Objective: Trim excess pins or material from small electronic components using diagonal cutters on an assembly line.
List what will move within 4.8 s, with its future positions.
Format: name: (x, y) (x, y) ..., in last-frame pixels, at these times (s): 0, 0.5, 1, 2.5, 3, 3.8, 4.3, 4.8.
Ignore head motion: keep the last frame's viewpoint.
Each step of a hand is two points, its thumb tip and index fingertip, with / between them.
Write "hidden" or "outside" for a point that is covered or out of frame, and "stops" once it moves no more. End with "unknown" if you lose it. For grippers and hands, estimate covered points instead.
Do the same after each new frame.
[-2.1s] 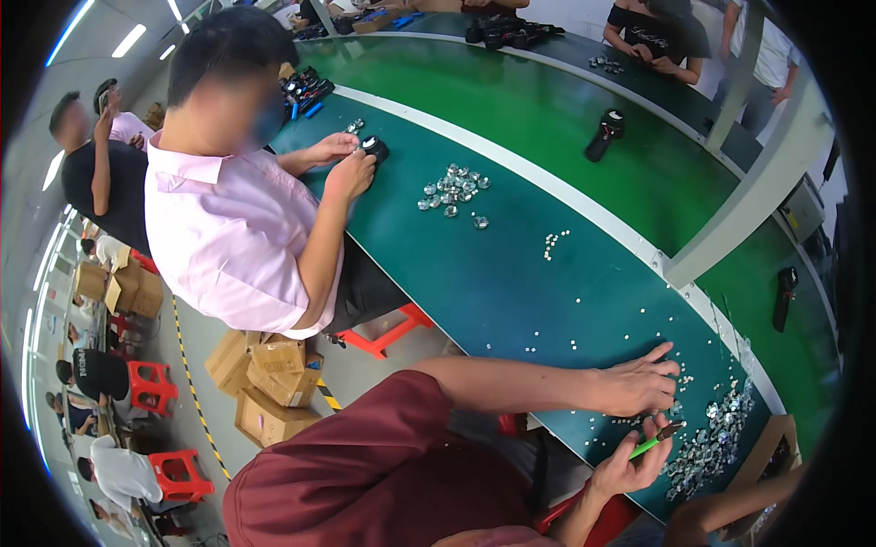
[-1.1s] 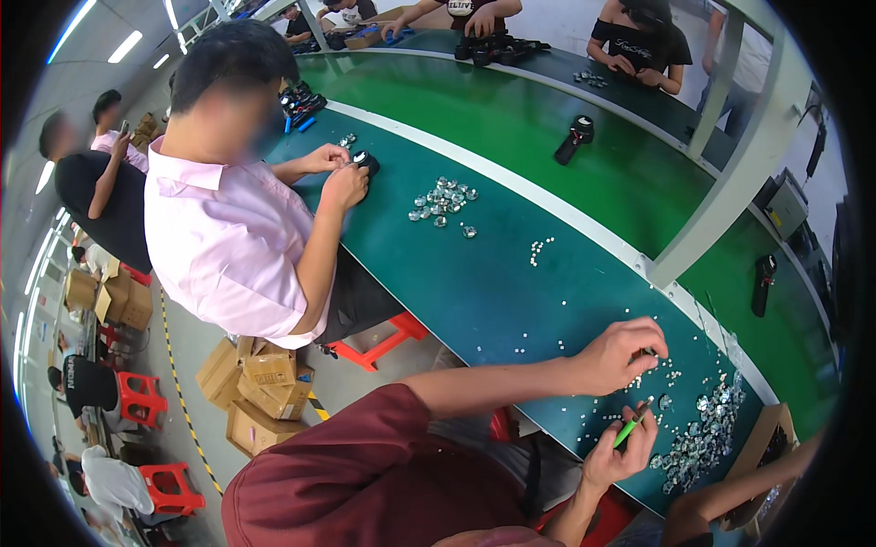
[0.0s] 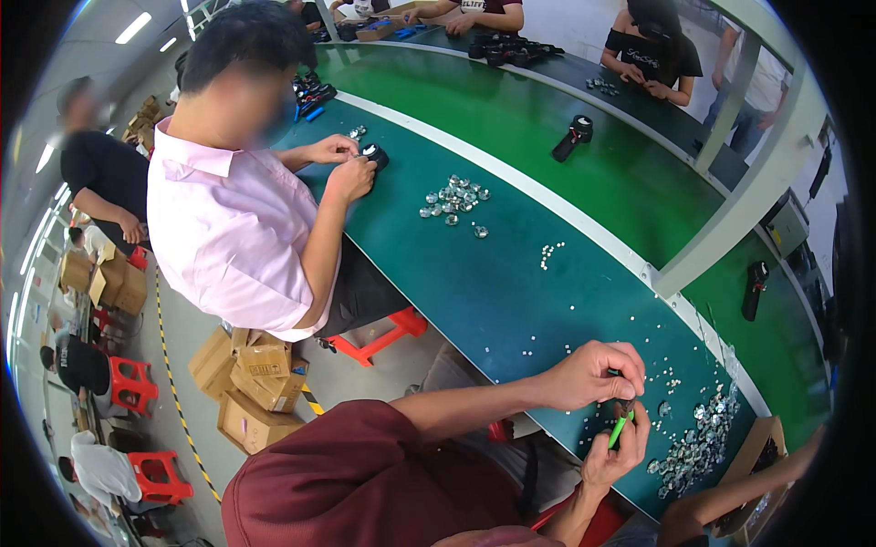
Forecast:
green-handled diagonal cutters: (621, 421) (613, 419) (618, 409) (610, 397) (588, 407) (574, 414) (578, 422) (569, 428)
small round circuit component: (623, 387) (603, 375) (582, 363) (575, 408) (574, 356) (566, 373) (570, 382) (560, 389)
left hand: (631, 393)/(634, 395) (623, 360)/(625, 356) (577, 363)/(583, 351) (565, 424)/(577, 394) (569, 365)/(577, 341) (555, 384)/(566, 362) (564, 401)/(576, 375) (555, 401)/(568, 383)
right hand: (608, 436)/(620, 409) (603, 448)/(603, 417) (597, 420)/(608, 398) (577, 419)/(580, 409) (578, 427)/(584, 410) (567, 437)/(575, 414) (568, 440)/(574, 425) (561, 445)/(567, 427)

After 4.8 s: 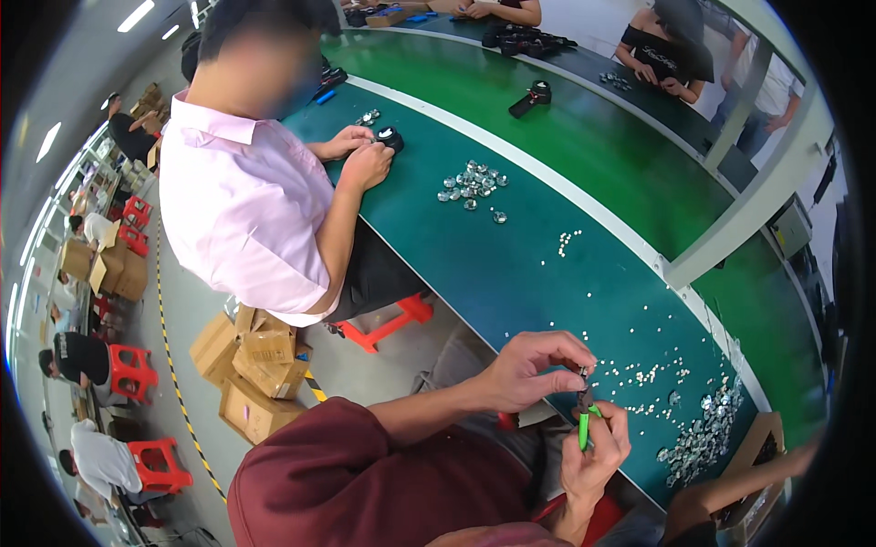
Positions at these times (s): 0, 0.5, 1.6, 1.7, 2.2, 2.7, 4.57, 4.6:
green-handled diagonal cutters: (586, 413) (579, 416) (572, 416) (569, 415) (569, 423) (567, 416) stops
small round circuit component: (582, 373) (579, 377) (569, 376) (567, 375) (567, 385) (557, 375) (550, 374) (551, 372)
left hand: (576, 385)/(590, 367) (571, 395)/(589, 364) (565, 390)/(581, 369) (562, 389)/(577, 367) (563, 394)/(578, 372) (554, 394)/(570, 363) (550, 386)/(564, 367) (550, 385)/(564, 367)
right hand: (578, 431)/(584, 413) (574, 435)/(580, 417) (566, 438)/(573, 420) (565, 438)/(571, 419) (563, 442)/(569, 423) (565, 434)/(573, 418) stops

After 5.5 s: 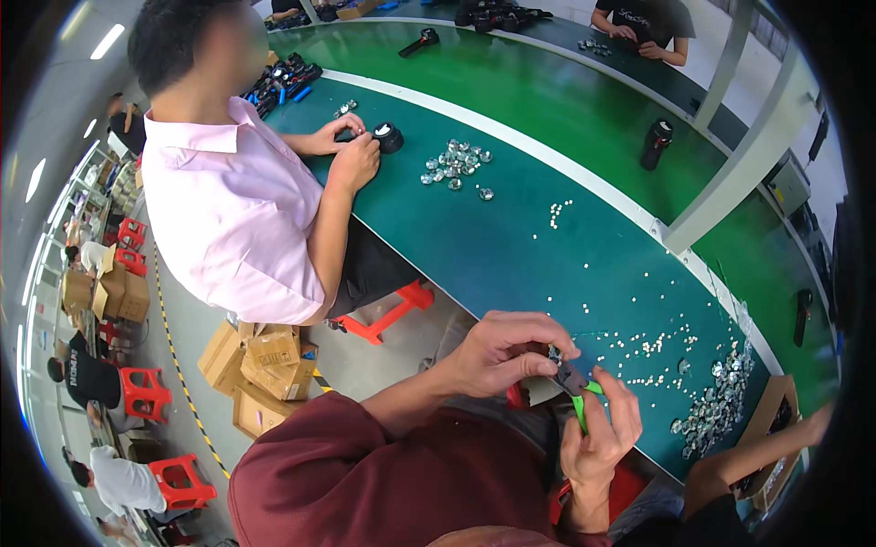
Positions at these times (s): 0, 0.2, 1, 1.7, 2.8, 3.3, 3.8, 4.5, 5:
green-handled diagonal cutters: (579, 391) (579, 391) (571, 389) (570, 391) (647, 359) (637, 362) stops
small round circuit component: (556, 356) (553, 355) (542, 354) (540, 356) (489, 296) hidden hidden hidden hidden
left hand: (554, 369)/(568, 348) (554, 371)/(567, 348) (543, 368)/(554, 347) (544, 373)/(554, 349) (481, 307)/(495, 285) (487, 212)/(485, 201) (469, 176)/(471, 169) (464, 171)/(465, 159) (458, 167)/(463, 156)
right hand: (582, 414)/(584, 393) (582, 414)/(585, 392) (578, 409)/(580, 389) (578, 410)/(581, 391) (639, 384)/(646, 359) (635, 386)/(640, 367) stops

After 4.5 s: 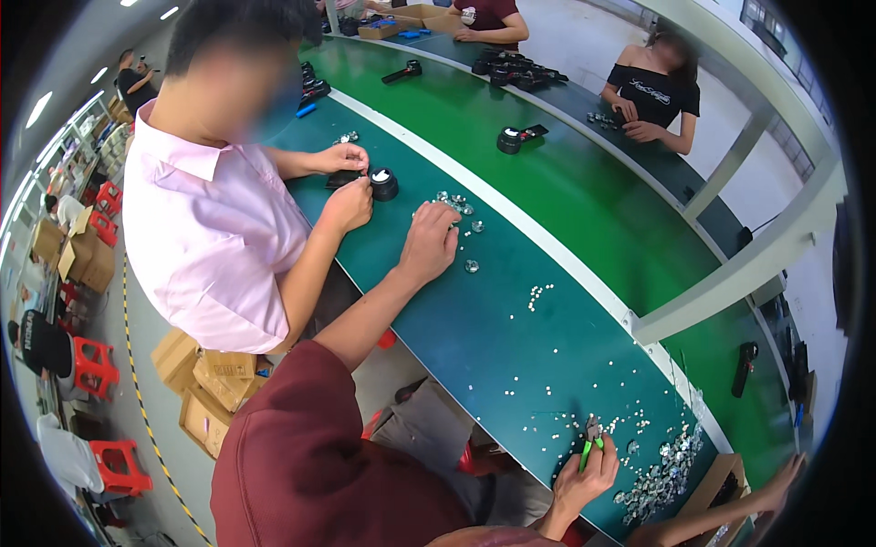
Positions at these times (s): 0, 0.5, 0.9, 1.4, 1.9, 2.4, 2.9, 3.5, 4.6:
green-handled diagonal cutters: (591, 440) (592, 441) (593, 445) (594, 442) (606, 444) (619, 499) (614, 503) (610, 498) (608, 489)
left hand: (454, 231)/(458, 220) (450, 227)/(457, 219) (449, 228)/(456, 219) (448, 229)/(456, 222) (544, 312)/(552, 297) (604, 485)/(642, 476) (618, 478)/(653, 481) (636, 466)/(637, 457) (606, 445)/(621, 431)
right hand: (585, 460)/(595, 442) (586, 457)/(595, 442) (588, 463)/(597, 444) (587, 460)/(596, 444) (597, 459)/(612, 439) (614, 484)/(638, 481) (606, 486)/(623, 480) (603, 483)/(611, 475) (604, 481)/(614, 476)

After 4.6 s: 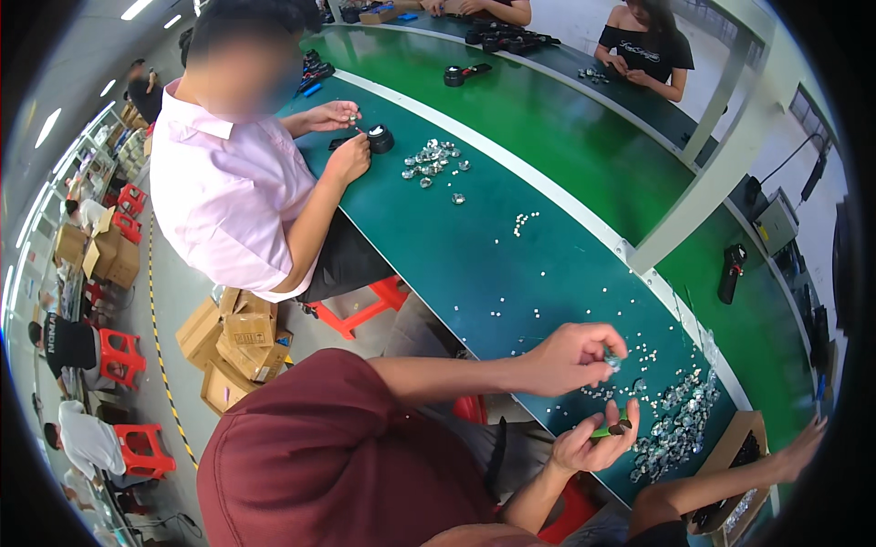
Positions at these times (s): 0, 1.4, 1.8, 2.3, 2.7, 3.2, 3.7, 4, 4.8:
green-handled diagonal cutters: (612, 429) (568, 403) (564, 392) (552, 413) (568, 424) (525, 404) stops
small round circuit component: (612, 361) (533, 380) (528, 382) (528, 389) (527, 388) (502, 347) (500, 363) stops
left hand: (605, 374)/(619, 358) (519, 388)/(540, 366) (519, 392)/(539, 366) (522, 401)/(540, 382) (522, 394)/(539, 379) (492, 367)/(505, 330) (491, 385)/(507, 350) (494, 379)/(508, 349) (495, 378)/(510, 354)
right hand: (608, 421)/(616, 412) (534, 391)/(547, 383) (528, 390)/(537, 383) (524, 404)/(534, 399) (537, 405)/(544, 406) (515, 420)/(526, 405) (512, 418)/(526, 407) (506, 414)/(525, 412) (513, 418)/(528, 414)

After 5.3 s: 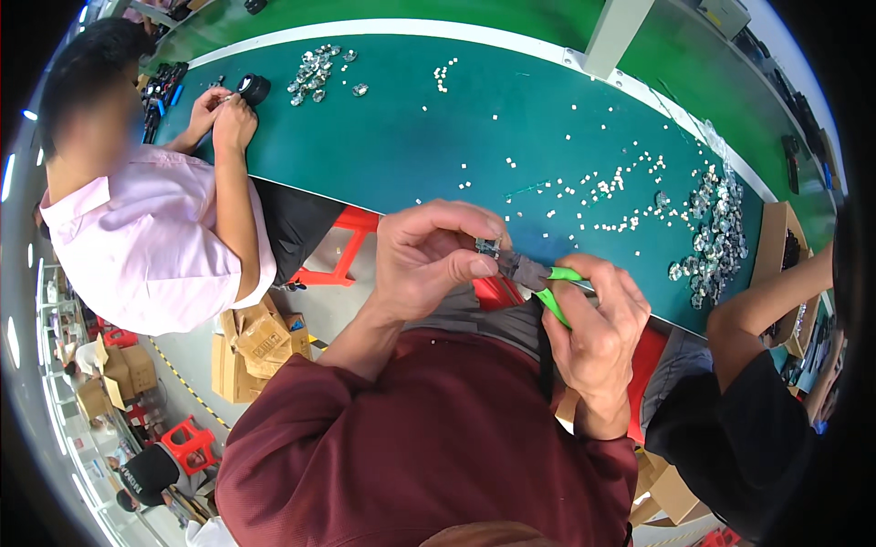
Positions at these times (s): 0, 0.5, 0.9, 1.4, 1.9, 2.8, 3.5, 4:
green-handled diagonal cutters: (543, 282) (545, 296) (541, 292) (618, 180) (690, 255) (682, 258) (669, 256) (642, 247)
small round circuit component: (487, 249) (489, 270) (484, 265) (394, 140) hidden hidden hidden hidden
small white trimming scraps: (608, 186) (608, 186) (608, 186) (608, 186) (591, 180) (533, 74) (533, 74) (543, 81)
left hand: (491, 276)/(489, 231) (502, 303)/(501, 251) (489, 282)/(488, 239) (403, 144)/(396, 127) (576, 313)/(621, 289) (488, 117)/(443, 48) (516, 209)/(550, 161) (519, 82)/(514, 41)
right hand: (549, 307)/(556, 287) (555, 313)/(558, 296) (557, 311)/(563, 293) (629, 217)/(625, 183) (665, 240)/(672, 224) (661, 252)/(667, 237) (656, 250)/(659, 238) (633, 248)/(643, 239)

